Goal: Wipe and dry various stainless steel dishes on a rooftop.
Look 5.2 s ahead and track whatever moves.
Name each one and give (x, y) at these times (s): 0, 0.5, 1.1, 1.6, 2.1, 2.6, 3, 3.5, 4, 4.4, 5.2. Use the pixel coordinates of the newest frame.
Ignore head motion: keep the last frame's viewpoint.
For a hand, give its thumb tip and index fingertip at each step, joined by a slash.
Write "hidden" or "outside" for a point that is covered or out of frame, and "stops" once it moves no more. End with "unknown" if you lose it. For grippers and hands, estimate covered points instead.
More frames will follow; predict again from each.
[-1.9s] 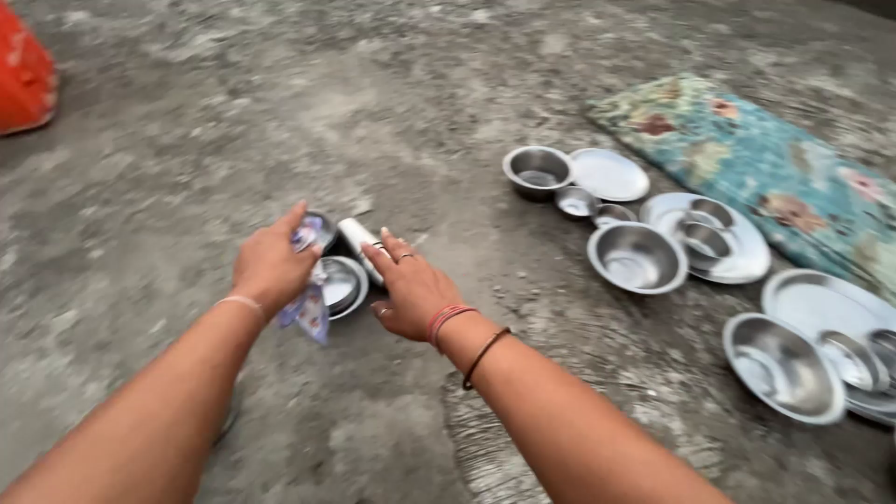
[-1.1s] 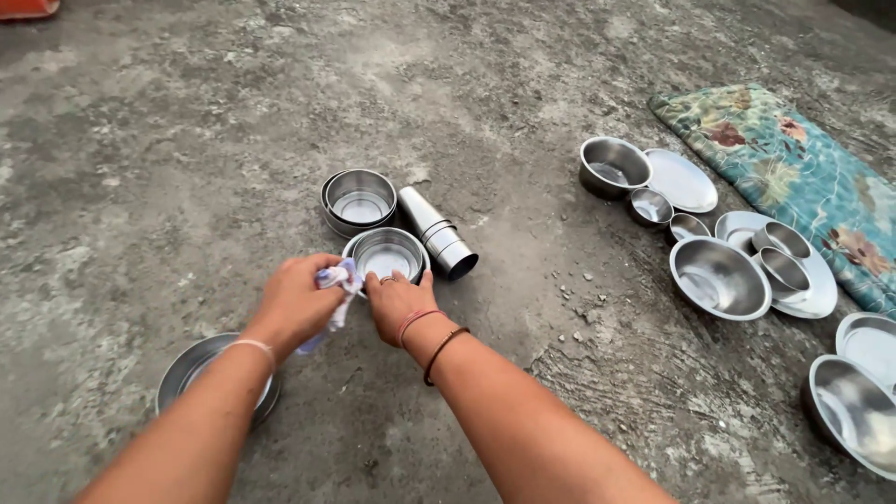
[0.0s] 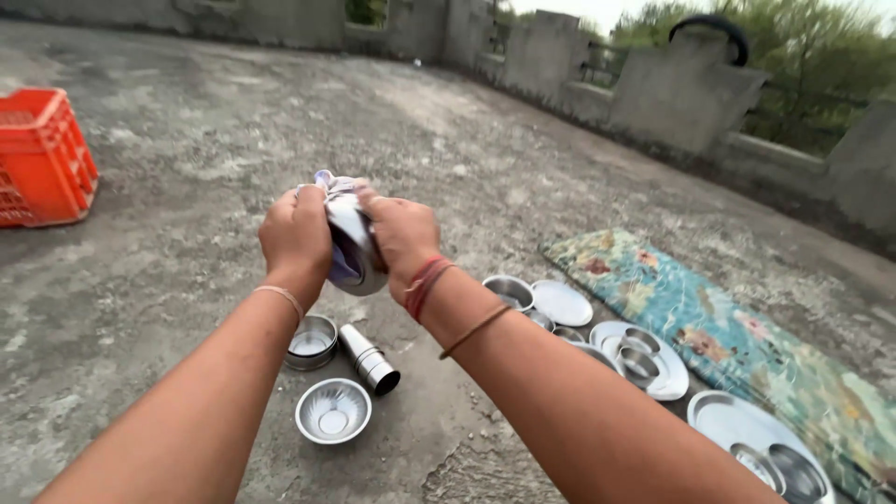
purple and white patterned cloth: (336, 224) (385, 137) (446, 279) (408, 189) (363, 285) (451, 193) (511, 221) (381, 258) (481, 270) (471, 262) (494, 225)
small straight-sided steel bowl: (356, 245) (418, 161) (476, 195) (428, 156) (458, 233) (469, 220) (495, 250) (504, 231) (507, 219) (516, 217) (513, 227)
left hand: (313, 185)/(323, 207) (404, 167)/(390, 130) (420, 171)/(456, 177) (370, 174)/(403, 178) (412, 182)/(432, 190) (435, 147)/(425, 166) (497, 198)/(505, 185) (501, 194)/(506, 178) (479, 205)/(498, 229) (500, 226)/(525, 197) (484, 214)/(494, 209)
right hand: (363, 186)/(357, 208) (420, 144)/(404, 146) (536, 122)/(504, 136) (434, 193)/(417, 186) (455, 203)/(467, 223) (499, 167)/(464, 194) (520, 163)/(465, 190) (507, 160)/(457, 203) (518, 150)/(487, 179) (533, 156)/(482, 182) (526, 164)/(478, 187)

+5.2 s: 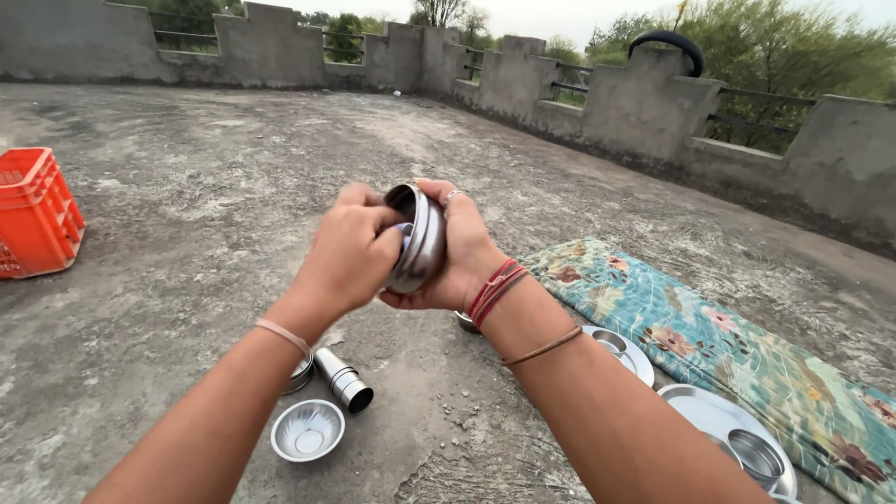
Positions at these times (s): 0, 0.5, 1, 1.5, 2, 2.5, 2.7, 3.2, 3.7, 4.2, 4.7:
purple and white patterned cloth: (400, 238) (410, 200) (396, 281) (386, 260) (382, 217) (399, 279) (401, 231) (362, 198) (391, 241) (366, 256) (375, 235)
small straight-sided steel bowl: (414, 238) (412, 234) (408, 248) (405, 229) (395, 225) (400, 212) (396, 212) (385, 226) (393, 241) (402, 255) (389, 248)
left hand: (390, 229)/(400, 224) (400, 222)/(410, 197) (403, 246)/(393, 274) (407, 221)/(425, 203) (365, 211)/(394, 188) (407, 238)/(385, 255) (405, 192)/(412, 221) (374, 204)/(347, 219) (388, 226)/(390, 250) (385, 231)/(392, 223) (381, 235)/(393, 217)
right hand: (421, 184)/(382, 207) (422, 178)/(372, 205) (413, 191)/(388, 222) (418, 179)/(385, 204) (406, 168)/(366, 199) (415, 155)/(389, 174) (412, 151)/(375, 183) (390, 166)/(361, 196) (402, 181)/(372, 203) (401, 199)/(381, 234) (394, 185)/(350, 226)

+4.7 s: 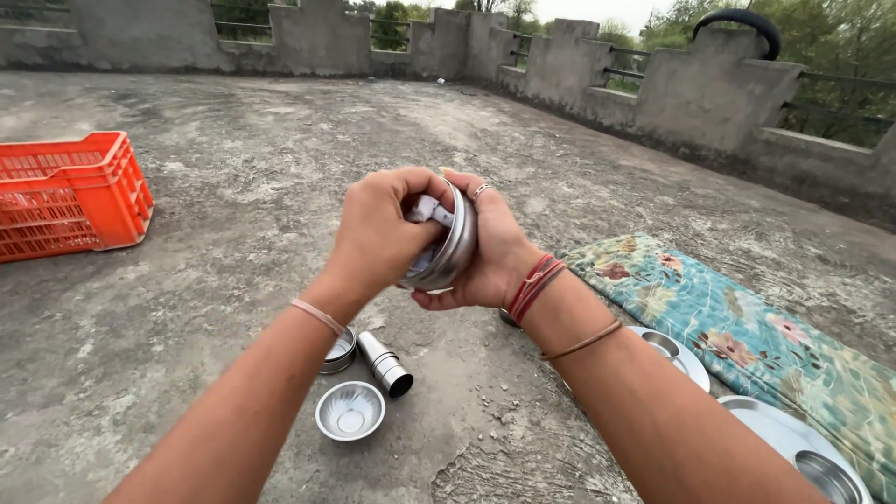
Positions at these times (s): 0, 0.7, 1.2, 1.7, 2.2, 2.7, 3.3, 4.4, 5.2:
purple and white patterned cloth: (428, 221) (435, 209) (430, 253) (427, 220) (407, 211) hidden hidden (380, 184) (357, 210)
small straight-sided steel bowl: (441, 235) (449, 213) (453, 213) (438, 222) (428, 215) (418, 249) (424, 241) (444, 203) (397, 161)
left hand: (435, 222)/(447, 204) (429, 195)/(437, 218) (420, 259)/(452, 241) (415, 221)/(413, 201) (421, 178)/(421, 167) (398, 261)/(396, 259) (428, 226)/(440, 198) (376, 175)/(391, 171) (326, 159)/(376, 148)
right hand: (449, 170)/(403, 211) (458, 156)/(429, 192) (468, 152)/(432, 189) (446, 158)/(413, 199) (437, 151)/(398, 194) (411, 187)/(393, 212) (429, 191)/(407, 222) (481, 151)/(431, 180) (458, 138)/(424, 163)

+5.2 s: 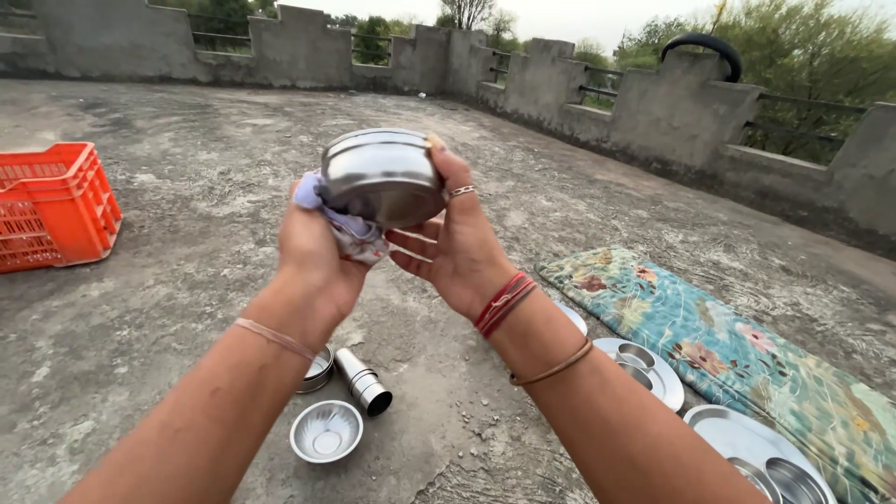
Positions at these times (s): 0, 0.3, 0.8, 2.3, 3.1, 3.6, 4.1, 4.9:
purple and white patterned cloth: (343, 224) (317, 189) (321, 229) (368, 229) (358, 221) (362, 206) (384, 211) (381, 235)
small straight-sided steel bowl: (382, 176) (359, 193) (365, 212) (392, 250) (370, 190) (399, 189) (391, 225) (405, 238)
left hand: (312, 174)/(362, 164) (322, 167)/(327, 172) (315, 181)/(354, 184) (347, 221)/(366, 227) (376, 232)/(341, 193) (352, 206)/(349, 166) (382, 221)/(384, 176) (339, 203)/(363, 199)
right hand: (443, 155)/(409, 179) (392, 183)/(390, 189) (418, 186)/(399, 224) (393, 257)/(378, 240) (391, 203)/(373, 207) (459, 190)/(428, 190) (393, 187)/(403, 245) (410, 238)/(407, 242)

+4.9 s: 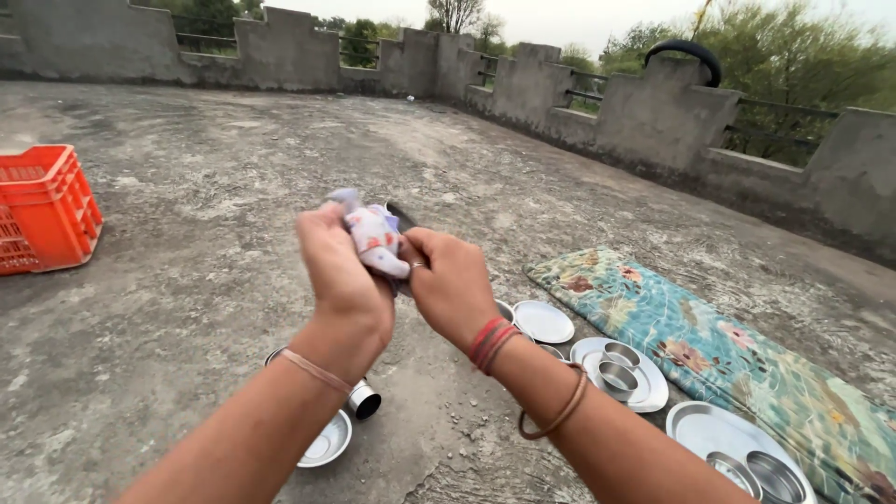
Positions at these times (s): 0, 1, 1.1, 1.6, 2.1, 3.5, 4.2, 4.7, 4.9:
purple and white patterned cloth: (372, 238) (422, 251) (440, 269) (468, 244) (460, 300) (788, 465) outside outside outside
small straight-sided steel bowl: (396, 241) (446, 258) (457, 261) (462, 254) (466, 269) (856, 426) outside outside outside
left hand: (328, 206)/(354, 202) (397, 220)/(418, 236) (429, 234)/(435, 248) (463, 247)/(470, 213) (470, 283)/(466, 284) (820, 395)/(817, 416) outside outside outside
right hand: (402, 241)/(399, 245) (453, 209)/(429, 224) (464, 205)/(427, 222) (483, 202)/(421, 228) (478, 213)/(451, 228) outside/(853, 406) outside outside outside

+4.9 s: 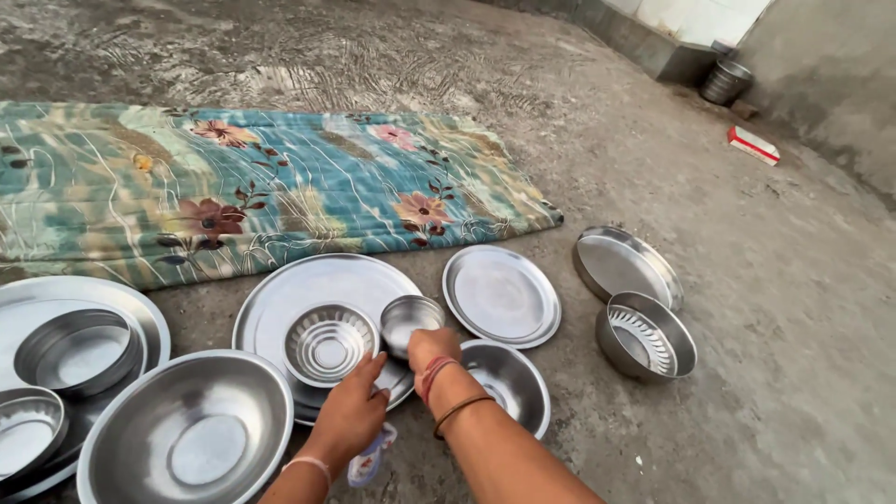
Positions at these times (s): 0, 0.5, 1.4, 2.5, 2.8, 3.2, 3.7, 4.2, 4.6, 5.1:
purple and white patterned cloth: (368, 456) (266, 465) hidden hidden hidden hidden hidden hidden hidden hidden
small straight-sided steel bowl: (412, 325) (374, 312) hidden hidden hidden hidden hidden hidden hidden hidden
left hand: (386, 391)/(380, 353) (273, 390)/(273, 333) unknown
right hand: (419, 339)/(419, 342) (332, 331)/(350, 318) unknown

